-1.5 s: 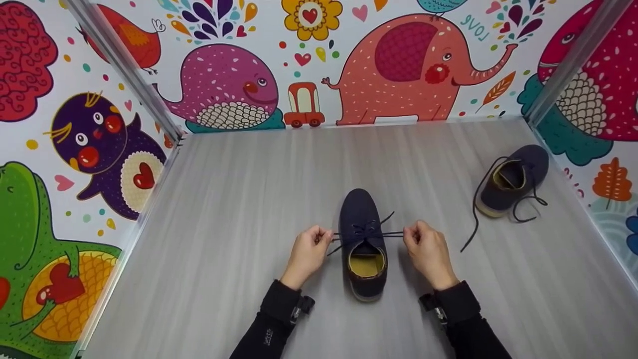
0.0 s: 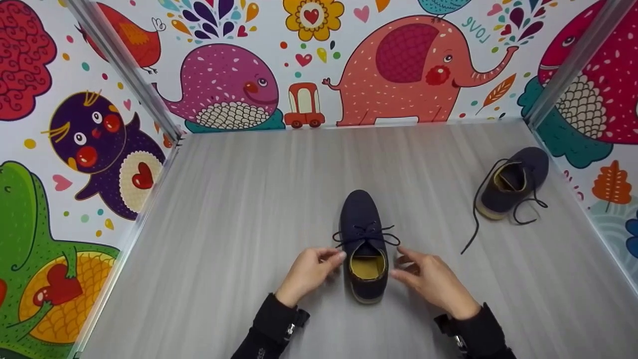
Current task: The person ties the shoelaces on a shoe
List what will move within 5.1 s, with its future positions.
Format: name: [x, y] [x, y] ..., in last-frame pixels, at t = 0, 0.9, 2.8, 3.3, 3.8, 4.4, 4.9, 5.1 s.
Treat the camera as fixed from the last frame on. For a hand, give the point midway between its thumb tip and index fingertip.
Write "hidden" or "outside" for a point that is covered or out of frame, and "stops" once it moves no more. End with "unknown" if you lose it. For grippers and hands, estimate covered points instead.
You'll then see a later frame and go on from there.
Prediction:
navy lace-up shoe: [364, 246] [350, 210] [329, 166] stops
navy lace-up shoe: [511, 182] [511, 182] [511, 182] [512, 181] [481, 183] [420, 188] [394, 217] [383, 245]
left hand: [343, 258] [343, 233] [311, 191] [336, 230] [354, 229] [407, 186] [370, 221] [363, 240]
right hand: [392, 262] [360, 236] [465, 154] [520, 200] unknown

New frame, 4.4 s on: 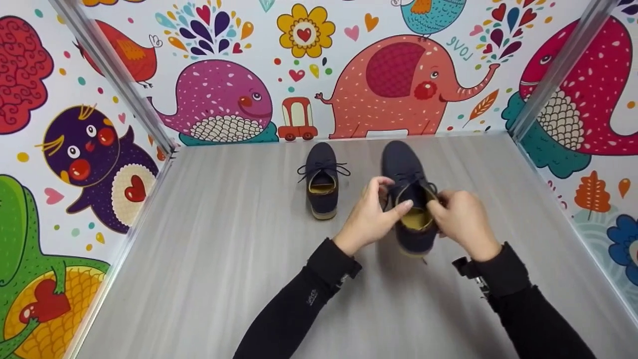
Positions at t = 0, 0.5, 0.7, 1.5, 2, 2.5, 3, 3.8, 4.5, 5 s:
navy lace-up shoe: [409, 197] [384, 226] [374, 254] [369, 254] stops
left hand: [397, 197] [362, 231] [356, 250] [305, 245] [304, 235] [352, 197] [391, 211] [334, 243] [357, 256] [356, 234]
right hand: [435, 211] [404, 243] [392, 260] [435, 254] [450, 246] [449, 242] [450, 249] [419, 227] [333, 200] [383, 231]

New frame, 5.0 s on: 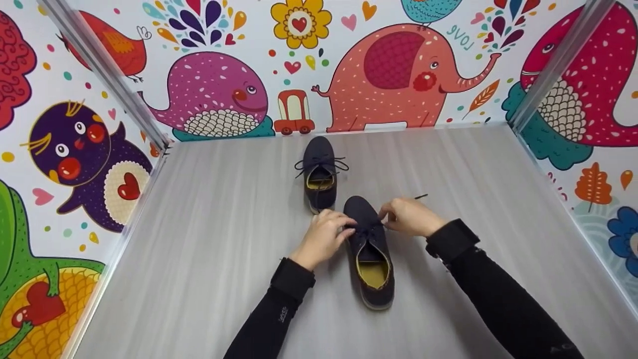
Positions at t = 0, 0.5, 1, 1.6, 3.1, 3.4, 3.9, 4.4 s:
left hand: [356, 230] [341, 239] [331, 248] [351, 237] [351, 234] [351, 235] [339, 233] [343, 239]
right hand: [383, 227] [405, 229] [442, 230] [416, 237] [386, 234] [381, 242] [422, 232] [394, 243]

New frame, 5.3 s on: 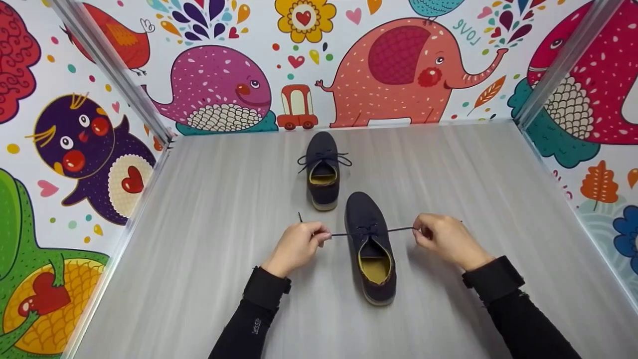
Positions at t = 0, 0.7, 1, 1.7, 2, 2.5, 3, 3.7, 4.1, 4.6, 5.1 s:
left hand: [329, 241] [315, 248] [319, 243] [341, 252] [338, 219] [375, 181] [360, 209] [358, 224] [358, 227] stops
right hand: [418, 238] [429, 246] [423, 245] [416, 253] [416, 255] [415, 256] [414, 254] [403, 221] [397, 198] [354, 190] [351, 212]

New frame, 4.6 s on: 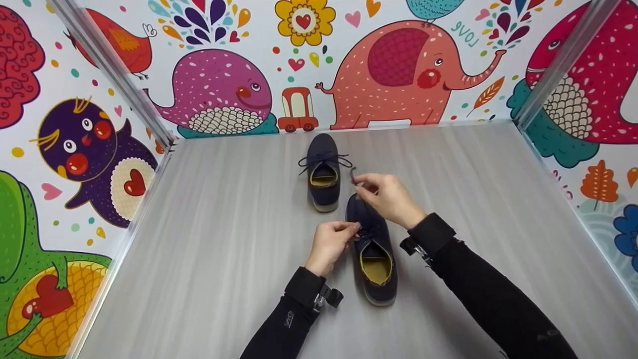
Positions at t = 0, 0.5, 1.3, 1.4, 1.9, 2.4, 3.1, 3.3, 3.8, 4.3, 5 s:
left hand: [360, 230] [359, 231] [350, 224] [350, 226] [356, 243] [355, 262] [354, 263] [350, 257] [338, 239] [343, 239] [348, 243]
right hand: [355, 191] [352, 212] [362, 238] [363, 237] [366, 229] stops

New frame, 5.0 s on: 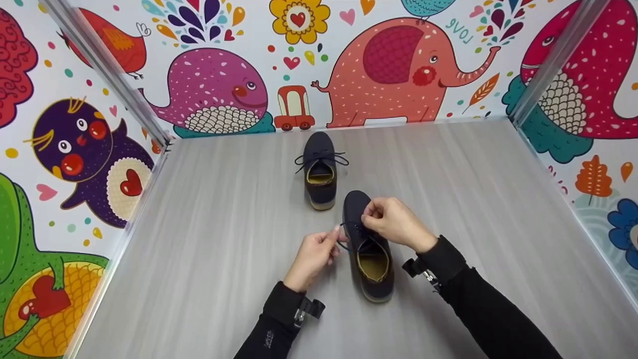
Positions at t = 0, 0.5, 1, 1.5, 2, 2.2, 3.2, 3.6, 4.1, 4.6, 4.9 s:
left hand: [344, 240] [358, 240] [363, 241] [359, 231] [359, 232] [358, 233] [354, 237] [354, 236] [355, 235] [353, 238] [352, 240]
right hand: [364, 225] [365, 225] [363, 225] [362, 227] [359, 237] [360, 240] [372, 233] [368, 235] [367, 238] [373, 235] [376, 233]

